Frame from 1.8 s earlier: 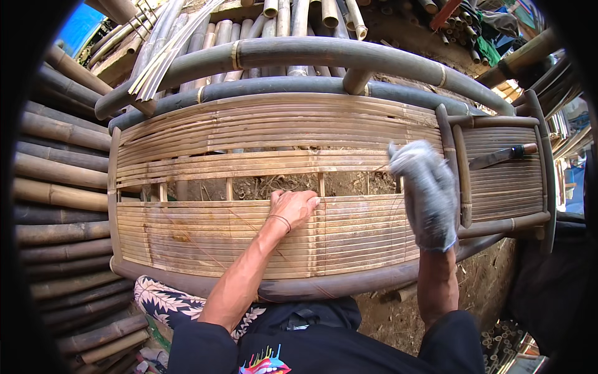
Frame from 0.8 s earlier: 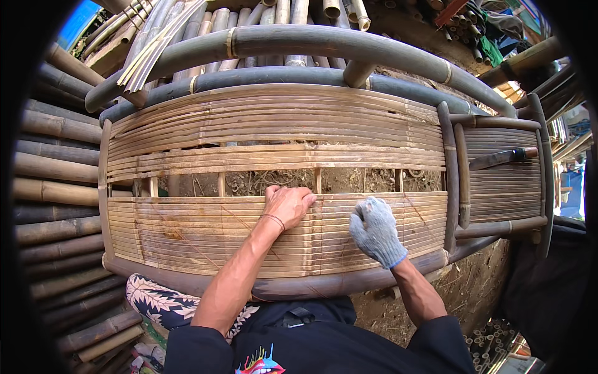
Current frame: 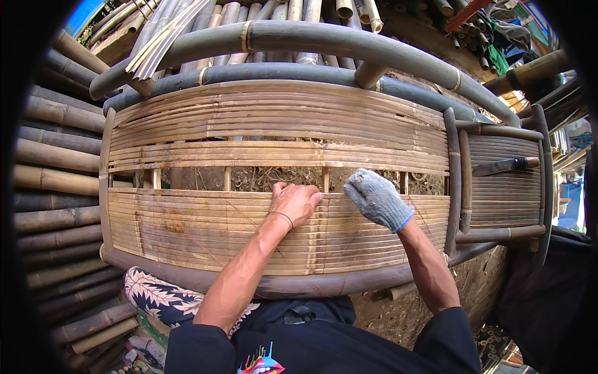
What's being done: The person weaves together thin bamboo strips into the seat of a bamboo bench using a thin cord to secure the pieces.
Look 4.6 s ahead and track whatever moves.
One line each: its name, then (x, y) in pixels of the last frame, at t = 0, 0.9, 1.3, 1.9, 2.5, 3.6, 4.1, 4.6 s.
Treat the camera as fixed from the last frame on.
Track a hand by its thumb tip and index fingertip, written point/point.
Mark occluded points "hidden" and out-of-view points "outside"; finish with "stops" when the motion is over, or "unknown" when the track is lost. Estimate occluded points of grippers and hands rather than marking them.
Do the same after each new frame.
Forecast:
thin reddish-brown cord: (335, 193) (349, 229) (332, 231) stops
thin reddish-brown cord: (241, 214) (241, 214) (247, 233) (226, 165) (235, 184) (223, 181) (262, 211) (285, 216)
thin reddish-brown cord: (185, 234) (185, 234) (185, 234) (185, 234) (185, 234) (185, 234) (185, 234) (225, 279)
left hand: (321, 193)/(315, 200) (318, 195)/(318, 190) (295, 273)/(305, 266) (212, 178)/(210, 185) (221, 189)/(224, 191) (209, 201)/(204, 182) (229, 184)/(227, 189) (213, 259)/(225, 253)
right hand: (345, 188)/(347, 187) (376, 246)/(374, 254) (479, 271)/(496, 267) (307, 178)/(315, 179) (224, 197)/(227, 180) (237, 158)/(228, 192) (262, 252)/(271, 260) (438, 244)/(442, 243)

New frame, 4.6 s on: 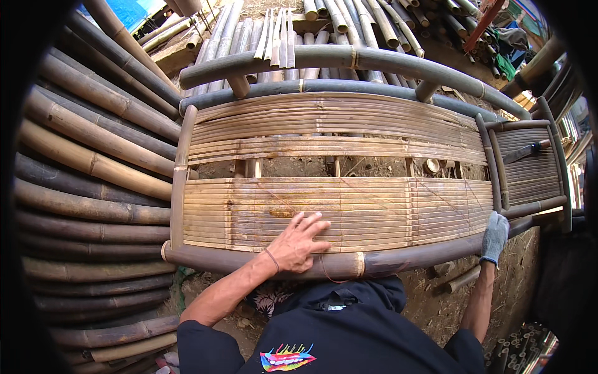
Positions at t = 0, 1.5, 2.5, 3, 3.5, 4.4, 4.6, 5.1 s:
thin reddish-brown cord: (322, 266) (247, 170) (220, 238) (275, 217) (264, 169) (284, 171) (283, 176) (409, 161)
left hand: (312, 246)/(328, 238) (243, 174)/(246, 179) (188, 254)/(201, 253) (317, 261)/(313, 255) (259, 183)/(256, 191) (249, 181)/(241, 175) (247, 176)/(240, 180) (275, 180)/(275, 168)
right hand: (489, 210)/(492, 210) (250, 182)/(252, 175) (238, 248)/(237, 243) (272, 178)/(275, 201) (288, 164)/(302, 179) (309, 161)/(313, 158) (311, 169)/(316, 174) (499, 148)/(488, 177)

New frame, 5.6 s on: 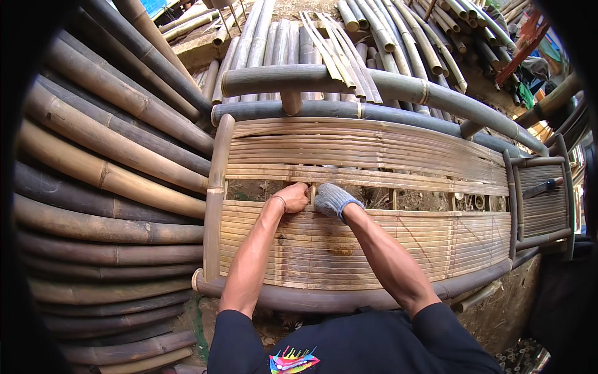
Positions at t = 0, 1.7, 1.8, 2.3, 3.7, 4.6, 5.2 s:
thin reddish-brown cord: (414, 237) (414, 237) (414, 237) (416, 253) (379, 198) (432, 273) (419, 208)
thin reddish-brown cord: (312, 198) (312, 231) (326, 236) (389, 248) stops
left hand: (302, 199)/(300, 202) (311, 206)/(307, 208) (307, 206)/(302, 209) (392, 240)/(406, 229) (373, 198)/(366, 200) (448, 320)/(452, 315) (383, 209)/(370, 211)
right hand: (317, 201)/(320, 201) (331, 263)/(337, 263) (351, 263)/(359, 267) (444, 304)/(431, 310) (393, 206)/(393, 199) (447, 251)/(433, 259) (441, 199)/(445, 207)

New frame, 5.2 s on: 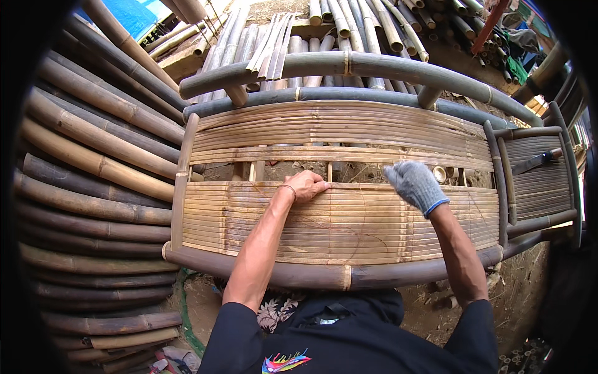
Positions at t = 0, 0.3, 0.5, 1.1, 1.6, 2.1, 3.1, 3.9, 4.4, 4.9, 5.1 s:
thin reddish-brown cord: (425, 223) (425, 223) (425, 223) (443, 233) (474, 251) (400, 186) (432, 186) (446, 259) (414, 188) (449, 229) (436, 200)
thin reddish-brown cord: (360, 180) (335, 200) (354, 210) (361, 191) stops
left hand: (330, 185)/(321, 189) (332, 189)/(325, 192) (328, 190)/(321, 191) (430, 216)/(435, 208) (438, 227)/(431, 222) (379, 182)/(379, 180) (420, 185)/(415, 192) (405, 190)/(395, 197) (403, 188)/(395, 192) (404, 186)/(394, 188) (403, 189)/(391, 199)
right hand: (384, 169)/(397, 181) (338, 232)/(346, 239) (368, 242)/(376, 254) (483, 307)/(493, 302) (484, 267)/(479, 272) (416, 181)/(415, 181) (437, 194)/(432, 197) (548, 335)/(548, 332) (416, 196)/(426, 193) (518, 273)/(522, 271) (455, 219)/(465, 206)

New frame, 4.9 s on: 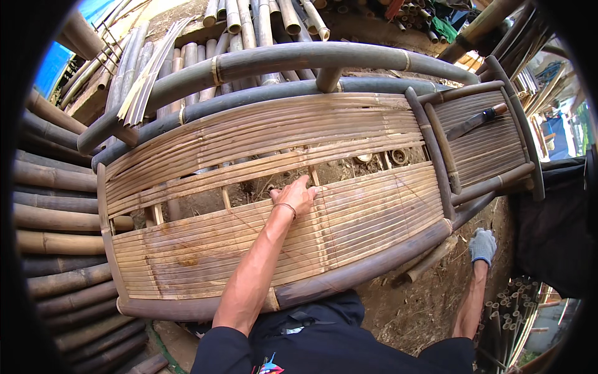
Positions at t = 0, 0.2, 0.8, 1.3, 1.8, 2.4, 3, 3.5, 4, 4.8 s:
thin reddish-brown cord: (383, 210) (352, 196) (344, 179) (332, 225) (345, 195) stops
thin reddish-brown cord: (409, 189) (409, 189) (409, 189) (409, 189) (408, 217) (446, 240) (412, 195) (432, 163) (428, 198) (450, 199)
left hand: (315, 184)/(307, 187) (315, 187)/(306, 200) (313, 188)/(304, 197) (312, 190)/(304, 198) (350, 188)/(356, 168) (395, 263)/(411, 243) (399, 198)/(408, 186) (357, 174)/(363, 175) (395, 188)/(395, 184) (407, 202)/(402, 194)
right hand: (474, 238)/(479, 235) (382, 206)/(393, 189) (386, 179)/(380, 191) (357, 256)/(361, 257) (438, 269)/(442, 273) (463, 242)/(463, 247) (406, 206)/(410, 207) (459, 171)/(460, 172) (481, 206)/(488, 202) (476, 218)/(471, 221)

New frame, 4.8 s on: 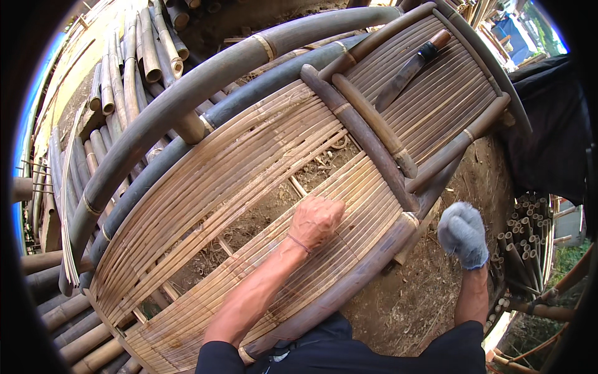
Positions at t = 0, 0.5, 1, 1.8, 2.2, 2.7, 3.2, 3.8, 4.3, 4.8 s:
thin reddish-brown cord: (392, 215) (380, 183) (299, 182) (378, 187) (364, 195) (319, 189) (323, 204) (322, 215) (328, 223) hidden
long thin bamboo strip: (190, 256) (190, 256) (190, 256) (190, 256) (190, 256) (190, 256) (190, 256) (190, 256) (190, 256) (197, 271)
left hand: (347, 218)/(338, 210) (328, 199)/(315, 190) (296, 191)/(295, 186) (302, 190)/(298, 196) (303, 199)/(298, 209) (303, 202)/(299, 207) (307, 200)/(301, 205) (306, 201)/(301, 205) (291, 208)/(285, 198) (207, 267)/(195, 265)
right hand: (440, 224)/(436, 223) (395, 185)/(388, 186) (305, 181)/(308, 180) (454, 181)/(449, 184) (431, 188)/(440, 174) (328, 174)/(328, 172) (340, 207)/(347, 211) (337, 244)/(341, 240) (361, 179)/(363, 179) (315, 149)/(317, 142)

